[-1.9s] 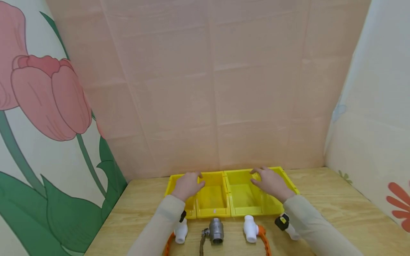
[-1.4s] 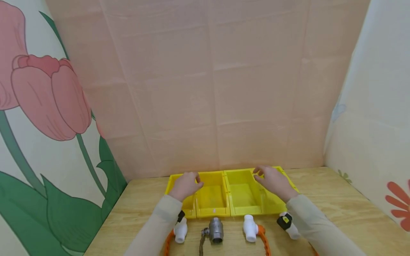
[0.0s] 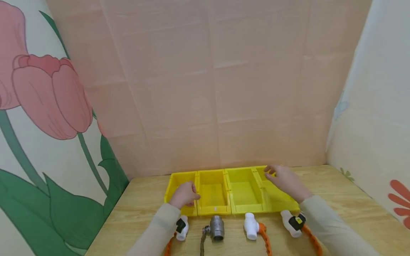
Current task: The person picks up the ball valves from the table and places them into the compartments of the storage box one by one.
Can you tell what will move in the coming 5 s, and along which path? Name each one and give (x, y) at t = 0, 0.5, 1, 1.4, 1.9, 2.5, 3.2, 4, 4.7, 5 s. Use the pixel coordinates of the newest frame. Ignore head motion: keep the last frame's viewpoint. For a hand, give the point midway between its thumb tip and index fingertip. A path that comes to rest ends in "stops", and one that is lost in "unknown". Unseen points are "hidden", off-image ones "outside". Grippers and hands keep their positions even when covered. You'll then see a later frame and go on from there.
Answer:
white ball valve with orange handle: (291, 225) (291, 225) (291, 225) (291, 225) (293, 225) (290, 224) (286, 211) (276, 168) (271, 175) (271, 178)
right hand: (272, 175) (291, 192) (298, 217) (298, 220) (295, 221) (290, 223) (288, 208) (277, 165) (272, 171) (273, 175)

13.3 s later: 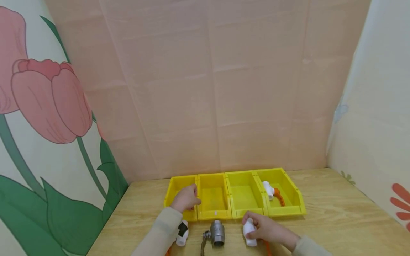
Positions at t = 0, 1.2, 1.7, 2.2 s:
white ball valve with orange handle: (252, 233) hidden (239, 172) (239, 178)

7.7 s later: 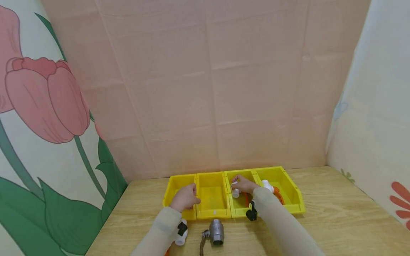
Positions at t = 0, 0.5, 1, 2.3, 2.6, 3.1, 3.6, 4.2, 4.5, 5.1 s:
left hand: (206, 199) (206, 199) (206, 199) (206, 200) (206, 200) (204, 199) (210, 202) (222, 227) (224, 229) (225, 226)

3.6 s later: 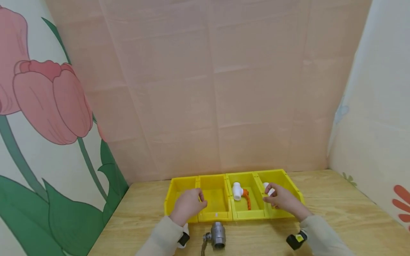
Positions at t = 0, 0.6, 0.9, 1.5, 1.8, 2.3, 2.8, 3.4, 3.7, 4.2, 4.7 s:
left hand: (212, 205) (223, 230) (226, 232) (227, 229) (229, 228) (233, 229) (236, 233) (237, 235) stops

